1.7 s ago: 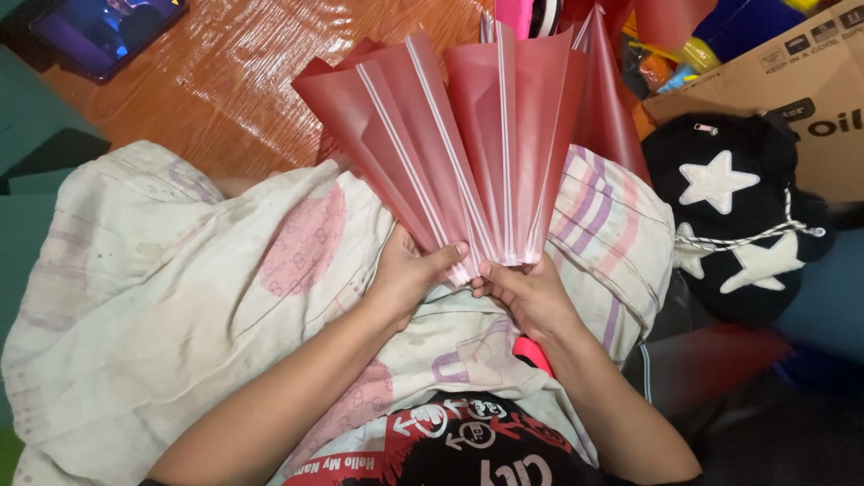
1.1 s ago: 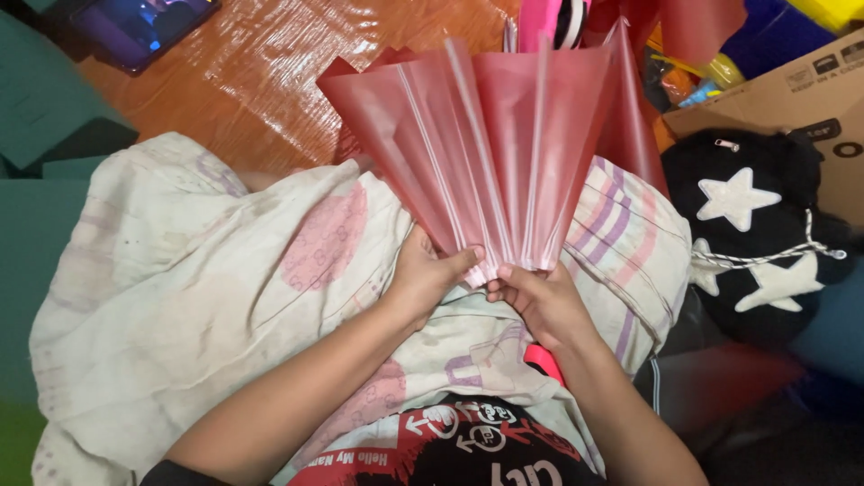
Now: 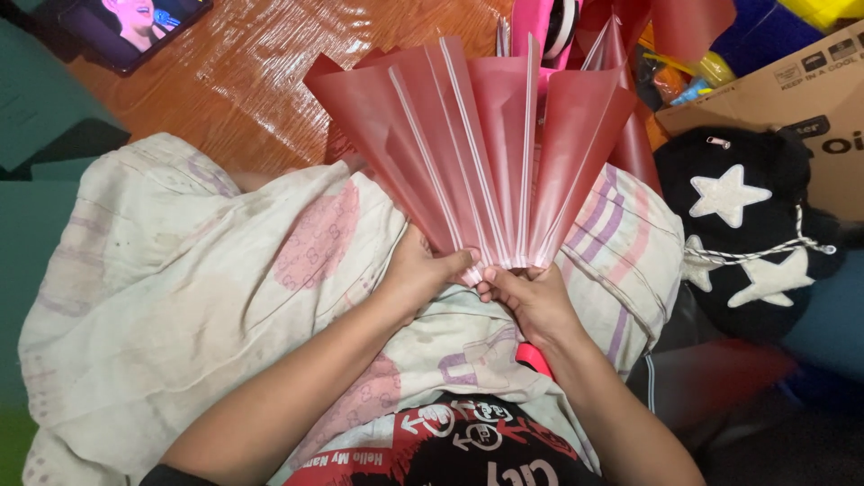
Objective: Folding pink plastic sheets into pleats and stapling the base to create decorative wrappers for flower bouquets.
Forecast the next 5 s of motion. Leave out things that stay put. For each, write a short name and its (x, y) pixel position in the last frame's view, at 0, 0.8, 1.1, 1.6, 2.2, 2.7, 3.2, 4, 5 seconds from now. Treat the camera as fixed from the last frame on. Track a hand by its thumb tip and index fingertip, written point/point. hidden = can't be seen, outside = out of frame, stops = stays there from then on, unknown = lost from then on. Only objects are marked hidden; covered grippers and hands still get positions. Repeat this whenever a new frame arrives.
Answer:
pleated pink plastic fan: (475, 151) (476, 152) (477, 149) (476, 153) (476, 159) (487, 163) (506, 168) (493, 165) (484, 171)
pink stapler: (533, 359) (533, 359) (533, 359) (533, 359) (552, 351) (553, 344) (550, 353) (541, 337) (545, 350)
left hand: (472, 257)/(454, 222) (472, 262)/(452, 224) (474, 262)/(453, 223) (472, 261)/(451, 227) (476, 262)/(463, 227) (489, 265)/(485, 235) (534, 298)/(492, 255) (531, 304)/(498, 264) (457, 275)/(460, 257)
right hand: (485, 269)/(491, 266) (517, 254)/(514, 257) (496, 271)/(500, 259) (490, 275)/(498, 261) (547, 352)/(566, 324) (536, 358)/(551, 321) (577, 325)/(534, 322) (570, 296)/(553, 340) (534, 355)/(541, 328)

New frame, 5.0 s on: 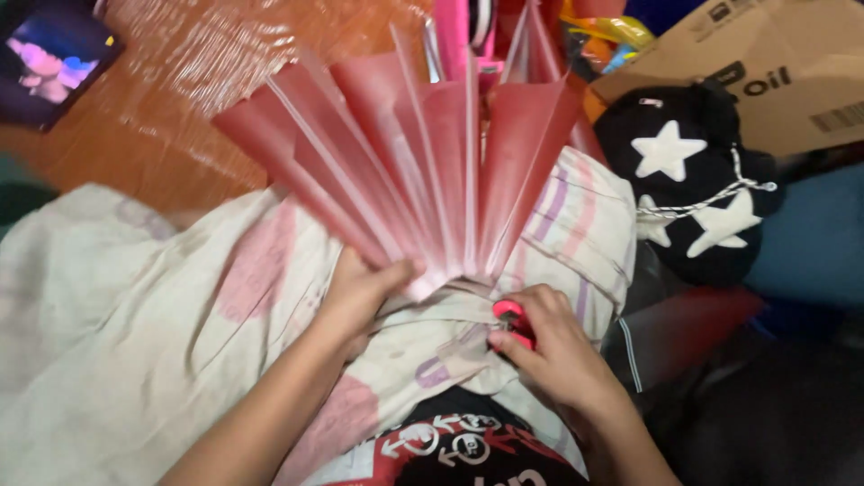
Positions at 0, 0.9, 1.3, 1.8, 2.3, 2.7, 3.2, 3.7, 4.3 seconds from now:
pink stapler: (514, 325) (528, 353) stops
pink plastic sheet: hidden outside outside (750, 58) (596, 350) outside (368, 197) (237, 255) (295, 216)
left hand: (410, 270)/(411, 250) (407, 295)/(406, 266) (408, 292)/(387, 276) (397, 295)/(376, 243) (442, 368)/(369, 252) (478, 406)/(502, 351) (431, 321)/(434, 284) (409, 301)/(401, 279) (447, 319)/(406, 252)
right hand: (500, 334)/(505, 305) outside (621, 29)/(632, 15) outside/(851, 48) (858, 297)/outside outside (423, 361)/(435, 277) (475, 342)/(427, 280) (443, 331)/(442, 297)

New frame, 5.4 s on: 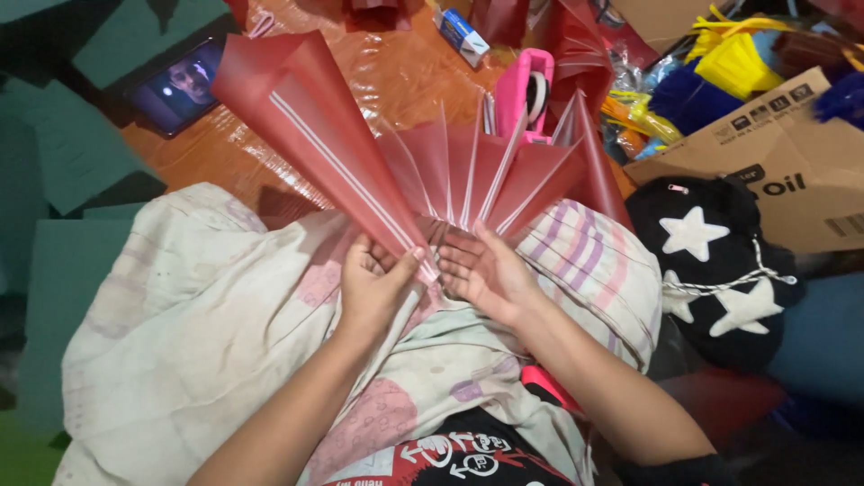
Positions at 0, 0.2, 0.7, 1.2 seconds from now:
pleated pink plastic fan: (473, 175) (473, 175) (545, 118) (554, 219)
pink plastic sheet: (324, 149) (323, 154) (381, 182) (404, 213)
left hand: (423, 255)/(396, 234) (421, 253)/(394, 232) (443, 274)/(426, 251) (474, 300)/(460, 277)
right hand: (482, 222)/(447, 239) (458, 209)/(429, 227) (578, 222)/(548, 217) (502, 310)/(491, 319)

